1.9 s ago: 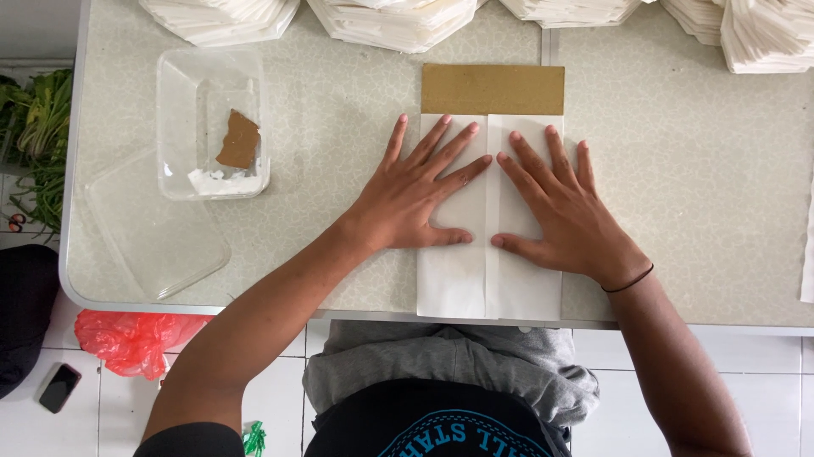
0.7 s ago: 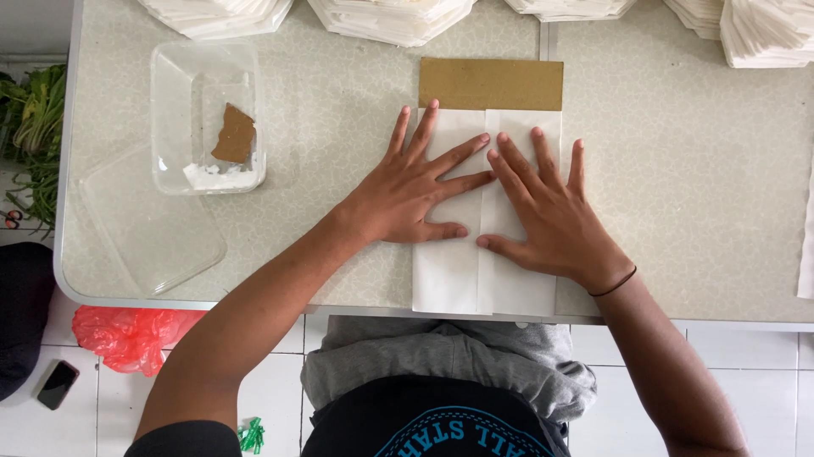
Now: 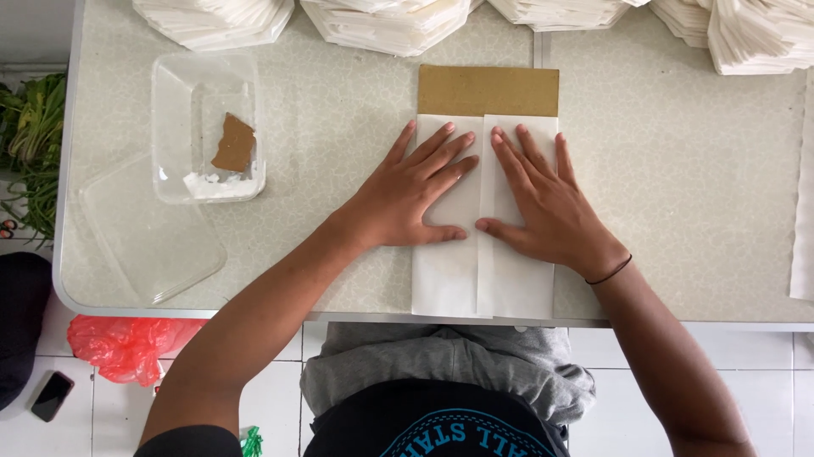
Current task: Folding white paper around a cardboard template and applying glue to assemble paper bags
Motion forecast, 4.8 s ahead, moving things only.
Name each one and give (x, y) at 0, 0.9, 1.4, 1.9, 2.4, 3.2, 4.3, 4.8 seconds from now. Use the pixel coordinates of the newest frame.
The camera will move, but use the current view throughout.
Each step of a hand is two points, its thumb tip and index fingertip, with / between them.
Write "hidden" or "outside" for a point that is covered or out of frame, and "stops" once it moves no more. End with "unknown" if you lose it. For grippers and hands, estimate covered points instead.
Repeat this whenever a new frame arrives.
left hand: (468, 237)/(475, 159) (476, 222)/(482, 144) (477, 216)/(481, 139) (477, 219)/(497, 169) stops
right hand: (477, 224)/(494, 137) (475, 239)/(487, 148) (475, 239)/(485, 149) (473, 240)/(496, 143) (459, 285)/(505, 185) (458, 321)/(503, 238) (503, 300)/(541, 223) (505, 292)/(544, 220)

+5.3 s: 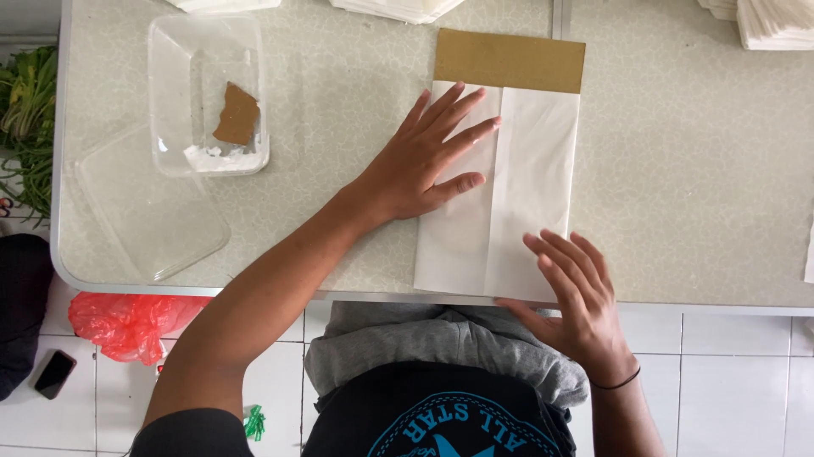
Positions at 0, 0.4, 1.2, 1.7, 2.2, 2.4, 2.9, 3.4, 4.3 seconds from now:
white paper sheet: (497, 192) (495, 199) (497, 210) (484, 195) (480, 193) stops
gold cardboard template: (509, 61) (509, 61) (509, 61) (509, 61) (483, 138) stops
left hand: (484, 177)/(499, 119) (478, 230)/(504, 191) (425, 287)/(433, 220) (427, 252)/(405, 191) (433, 240)/(403, 181) (429, 237)/(403, 184) (424, 238)/(402, 181) (438, 276)/(403, 186) (438, 278)/(413, 192)
right hand: (496, 298)/(540, 256) (599, 274)/(668, 319) (535, 267)/(560, 216) (537, 247)/(563, 201) (529, 243)/(560, 186) (529, 240)/(558, 184) (527, 248)/(559, 184) (516, 269)/(559, 193) (521, 259)/(560, 190)

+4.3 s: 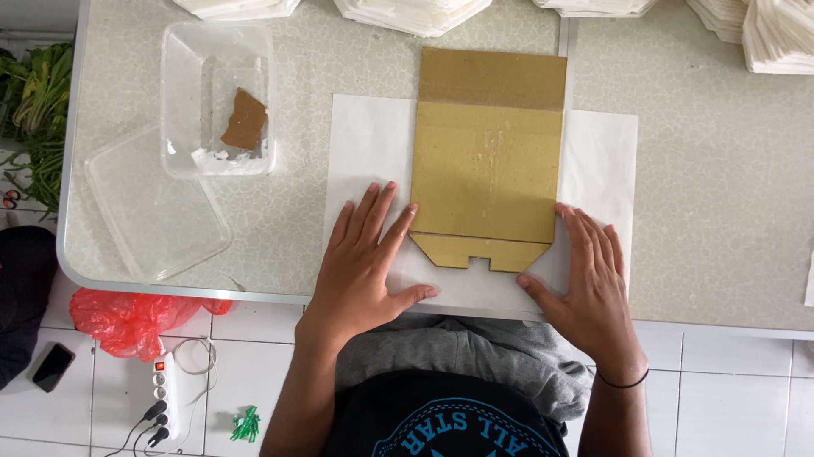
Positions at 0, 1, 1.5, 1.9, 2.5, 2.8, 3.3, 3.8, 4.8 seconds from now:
white paper sheet: (480, 208) (480, 209) (481, 209) (481, 208) (482, 208) (481, 211) (480, 212) (503, 206) (521, 214)
gold cardboard template: (488, 159) (489, 161) (491, 160) (494, 160) (495, 162) (526, 159) stops
left hand: (438, 290)/(416, 205) (438, 289)/(411, 204) (437, 289)/(410, 204) (438, 290)/(413, 204) (438, 289)/(413, 204) (421, 274)/(397, 207) (369, 252)/(319, 203) (399, 264)/(385, 194) (445, 268)/(472, 238)
right hand: (521, 275)/(562, 209) (528, 267)/(569, 205) (529, 265)/(568, 207) (529, 266)/(571, 206) (529, 267)/(568, 209) (588, 261)/(633, 233) (671, 268)/(683, 222) (644, 270)/(670, 223) (652, 274)/(658, 223)

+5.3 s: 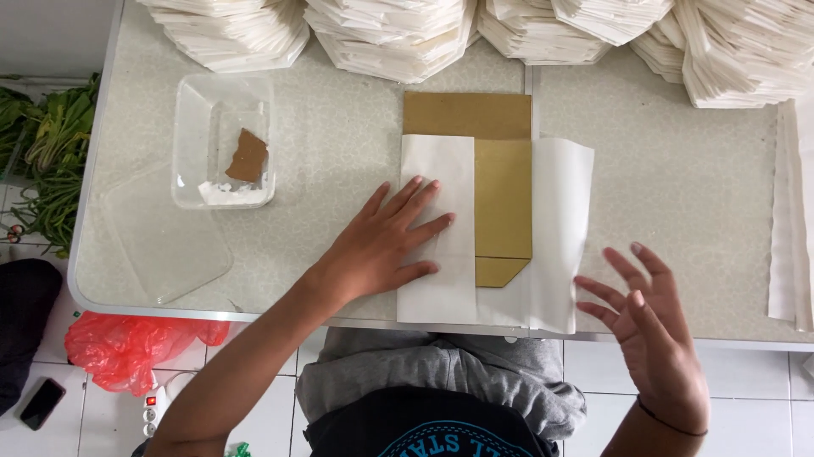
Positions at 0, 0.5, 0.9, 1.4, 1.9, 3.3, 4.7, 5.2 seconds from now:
white paper sheet: (490, 234) (478, 233) (481, 234) (468, 233) stops
left hand: (436, 267)/(449, 219) (444, 251)/(451, 209) (440, 247)/(449, 201) (439, 247)/(451, 200) (444, 244)/(455, 194) (457, 257)/(475, 192) stops
right hand: (635, 296)/(633, 246) (631, 276)/(624, 245) (608, 252)/(612, 222) (551, 271)/(550, 219) (546, 196)/(556, 147) (466, 212)/(478, 141) (490, 189)/(510, 126) (488, 263)/(504, 185)

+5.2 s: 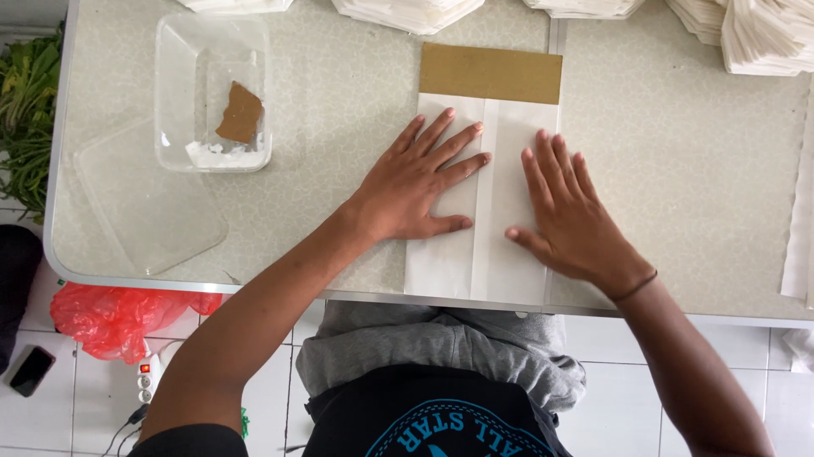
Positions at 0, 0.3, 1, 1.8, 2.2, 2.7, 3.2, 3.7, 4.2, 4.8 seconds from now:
right hand: (505, 235)/(526, 150) (496, 285)/(515, 194) (528, 406)/(516, 295) (546, 383)/(549, 297) (527, 303)/(545, 236) (534, 303)/(527, 304) (511, 306)/(506, 273) (529, 295)/(531, 255) (541, 345)/(537, 309) (548, 325)/(546, 281)

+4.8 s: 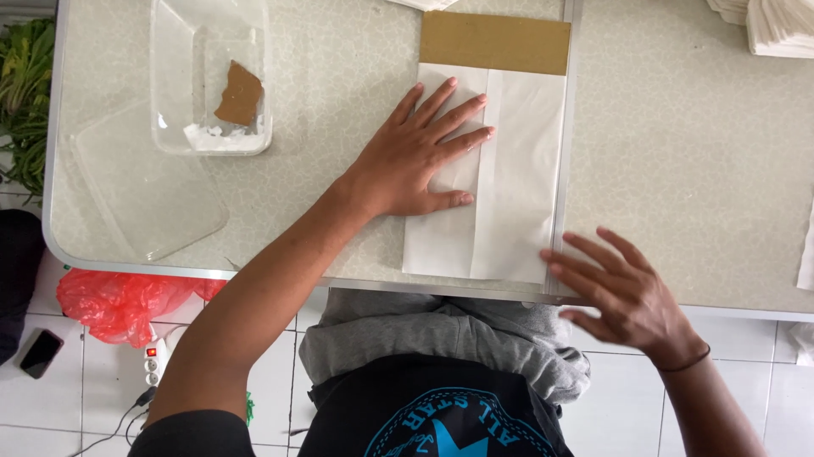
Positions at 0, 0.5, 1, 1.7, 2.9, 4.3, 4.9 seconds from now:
left hand: (474, 200)/(491, 130) (475, 201)/(496, 132) (473, 200)/(497, 158) (473, 198)/(494, 158) (473, 199)/(493, 160) (475, 203)/(472, 104) (476, 204)/(474, 107)
right hand: (554, 315)/(553, 270) (540, 305)/(551, 268) (503, 286)/(487, 278) (524, 279)/(526, 247) (578, 371)/(563, 307) (468, 146)/(534, 34) (457, 168)/(484, 64)

